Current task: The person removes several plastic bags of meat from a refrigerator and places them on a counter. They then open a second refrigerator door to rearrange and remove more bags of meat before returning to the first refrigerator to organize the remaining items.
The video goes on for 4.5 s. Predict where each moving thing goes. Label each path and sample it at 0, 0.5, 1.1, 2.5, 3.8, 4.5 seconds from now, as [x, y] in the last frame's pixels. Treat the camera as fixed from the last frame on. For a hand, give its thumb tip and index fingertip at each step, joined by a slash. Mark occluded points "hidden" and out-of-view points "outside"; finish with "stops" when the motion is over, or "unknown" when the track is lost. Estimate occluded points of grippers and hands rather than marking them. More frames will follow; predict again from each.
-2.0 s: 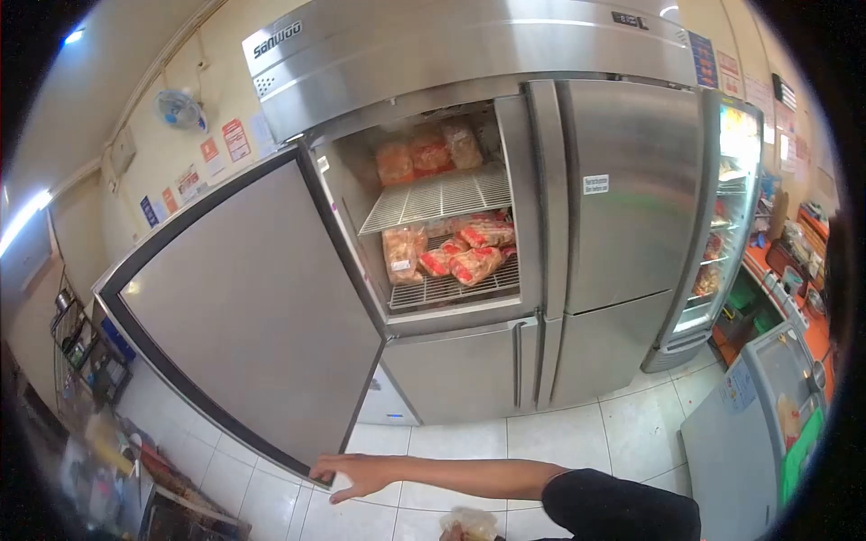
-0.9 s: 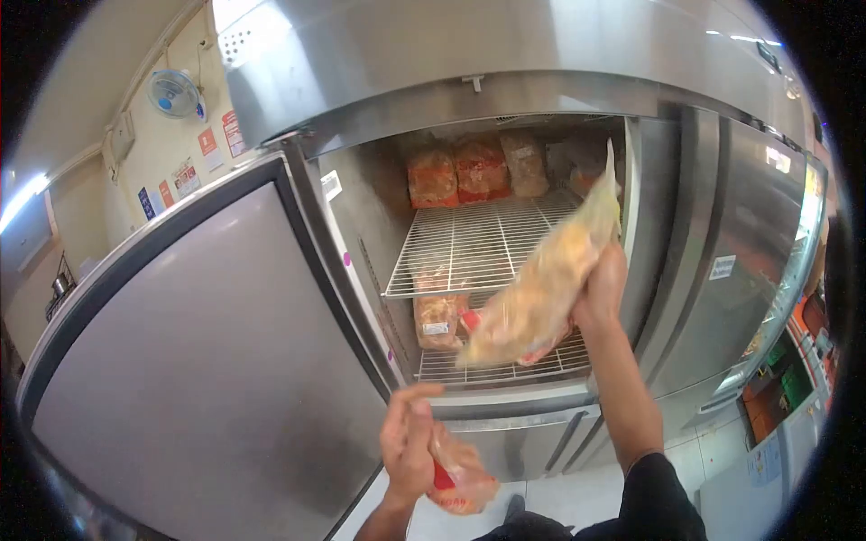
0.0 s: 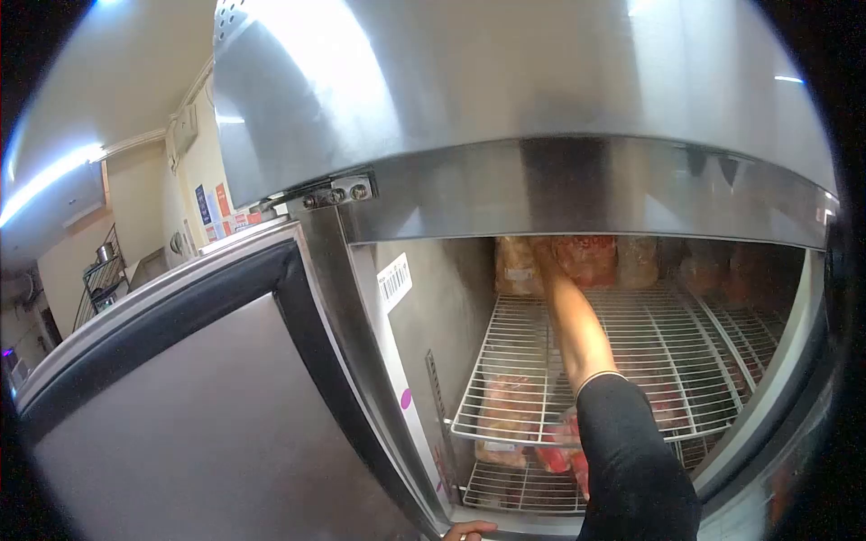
red-printed bag of chicken pieces: hidden hidden hidden [479, 506] [607, 321] [577, 271]
left hand: [473, 534]/[488, 522] [476, 509]/[493, 498] [463, 513]/[478, 505] [426, 459]/[453, 440] [532, 526]/[542, 515] [487, 519]/[491, 514]
right hand: [523, 215]/[537, 208] [515, 231]/[528, 210] [508, 235]/[522, 212] [540, 476]/[548, 444] [610, 365]/[616, 338] [582, 273]/[580, 264]

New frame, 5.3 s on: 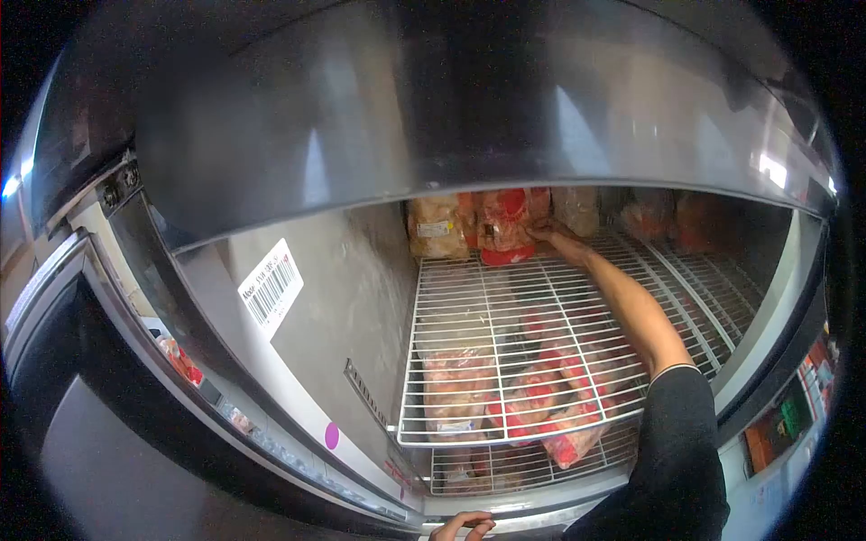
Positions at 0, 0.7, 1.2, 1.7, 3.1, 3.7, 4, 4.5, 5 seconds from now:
large stainless steel refrigerator door: [101, 467] [101, 467] [101, 467] [101, 467] [555, 440] [539, 392] stops
steel refrigerator door with white sticker: hidden hidden [787, 341] [787, 341] [787, 341] [787, 341] [788, 344] [817, 383] hidden
left hand: [489, 525]/[490, 518] outside unknown
right hand: [527, 228]/[528, 228] [538, 270]/[541, 255] unknown

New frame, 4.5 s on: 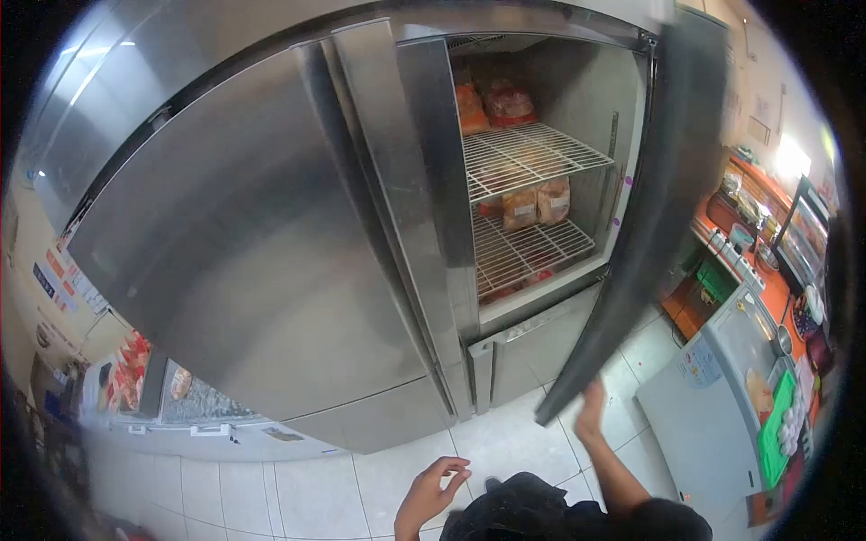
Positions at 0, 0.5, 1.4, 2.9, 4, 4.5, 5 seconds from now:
steel refrigerator door with white sticker: [663, 223] [733, 251] [706, 262] hidden hidden [678, 189] [678, 189]
left hand: [469, 473]/[465, 462] [531, 437]/[529, 430] [618, 327]/[613, 326] [537, 216]/[505, 206] [547, 242]/[528, 230] [544, 370]/[543, 371] [494, 386]/[488, 384]
right hand: [589, 384]/[580, 372] [727, 413]/[729, 405] [739, 374]/[746, 376] unknown

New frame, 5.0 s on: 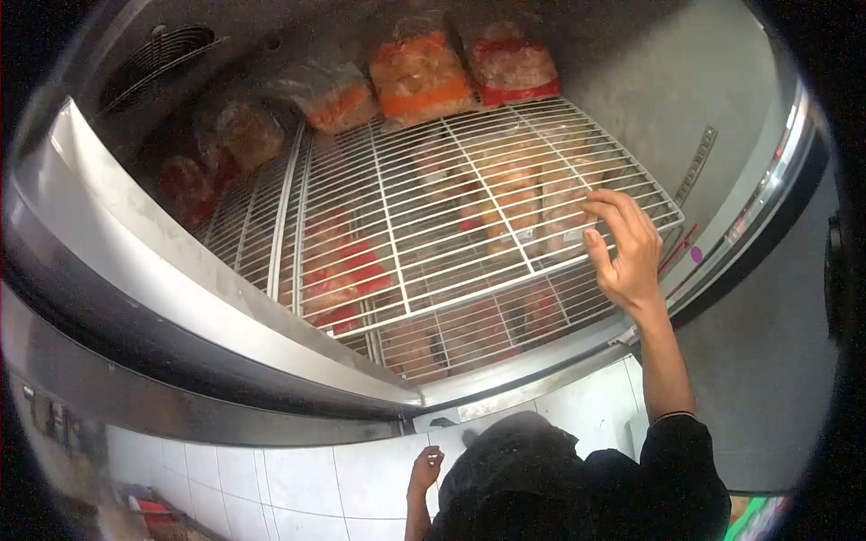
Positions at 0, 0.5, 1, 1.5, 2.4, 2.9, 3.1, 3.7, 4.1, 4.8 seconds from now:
left hand: [443, 455]/[438, 448] [492, 458]/[486, 452] [489, 496]/[485, 492] [492, 510]/[489, 509] [503, 500]/[502, 496] [501, 533]/[498, 532] outside outside outside outside
right hand: [589, 228]/[594, 208] [589, 240]/[598, 220] [587, 244]/[597, 220] [593, 246]/[603, 221] [601, 266]/[618, 220] [610, 246]/[608, 211] [617, 211]/[614, 191] outside/[318, 540] [342, 513]/[346, 508] [250, 472]/[252, 467]

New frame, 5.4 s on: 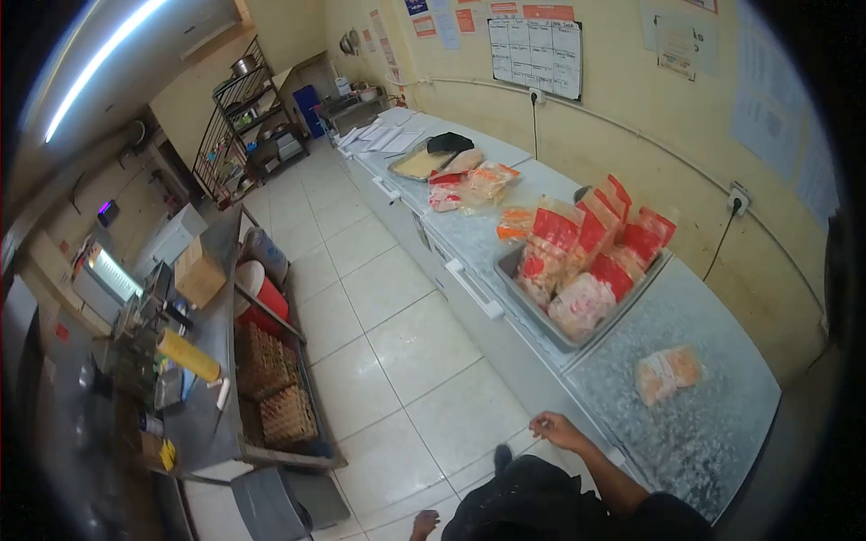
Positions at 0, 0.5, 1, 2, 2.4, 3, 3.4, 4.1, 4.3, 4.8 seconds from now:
clear bag of meat with orange bands: [516, 223] [516, 223] [516, 223] [489, 213] [474, 191] [463, 202] [451, 201] [428, 214] [432, 208] [432, 204]
clear bag of meat with orange lettering: [490, 180] [490, 180] [490, 180] [487, 170] [473, 183] [468, 196] [460, 203] [431, 213] stops
left hand: [437, 510]/[438, 510] [402, 415]/[402, 420] [363, 286]/[365, 286] [464, 161]/[468, 160] [477, 147]/[481, 153] [450, 161]/[458, 165] [440, 169]/[446, 175] [420, 179]/[417, 189] stops
right hand: [533, 425]/[532, 426] [447, 292]/[448, 296] [505, 190]/[523, 183] [506, 192]/[507, 196] [473, 172]/[476, 177] [451, 185]/[450, 187] [433, 182]/[433, 180] [426, 174]/[429, 176] [474, 176]/[485, 179] [489, 165]/[487, 171]

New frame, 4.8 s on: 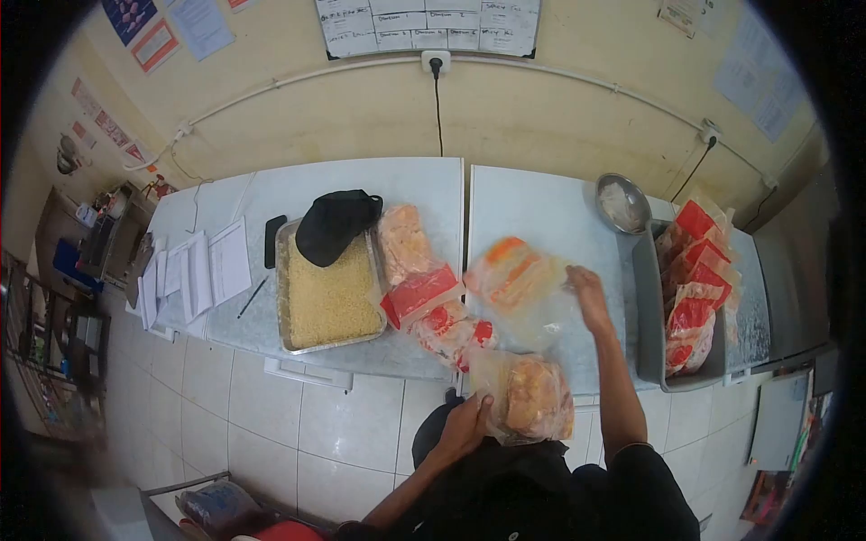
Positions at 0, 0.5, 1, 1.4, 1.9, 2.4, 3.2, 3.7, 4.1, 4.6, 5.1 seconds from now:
clear bag of meat with orange bands: [548, 403] [548, 393] [549, 407] [533, 407] [528, 416] [542, 409] [606, 382] [628, 377] [641, 355] [680, 460] hidden
clear bag of meat with orange lettering: [529, 395] [535, 386] [537, 406] [524, 404] [516, 413] [529, 402] hidden hidden hidden hidden hidden
yellow and orange bag of meat: [511, 276] [582, 382] [533, 347] [506, 345] [486, 354] [500, 349] [595, 336] [608, 332] [613, 329] [657, 432] [720, 469]
red-topped bag of pale pink meat: [405, 242] [405, 242] [405, 242] [405, 242] [409, 244] [606, 297] [633, 440] [685, 482] [706, 440] [744, 397] [767, 374]
left hand: [489, 398]/[487, 400] [519, 380]/[513, 358] [538, 394]/[545, 372] [504, 388]/[510, 372] [491, 409]/[495, 392] [495, 399]/[499, 388] [624, 300]/[615, 300] [644, 315]/[632, 311] [652, 319]/[640, 317] [730, 452]/[713, 446] [778, 469]/[768, 470]
right hand: [571, 270]/[564, 278] [579, 346]/[582, 357] [522, 333]/[541, 350] [460, 351]/[474, 343] [438, 258]/[436, 256] [633, 262]/[620, 260] [680, 451]/[671, 457] [711, 480]/[703, 486] [733, 438]/[728, 444] [766, 390]/[762, 396] [788, 361]/[785, 362]

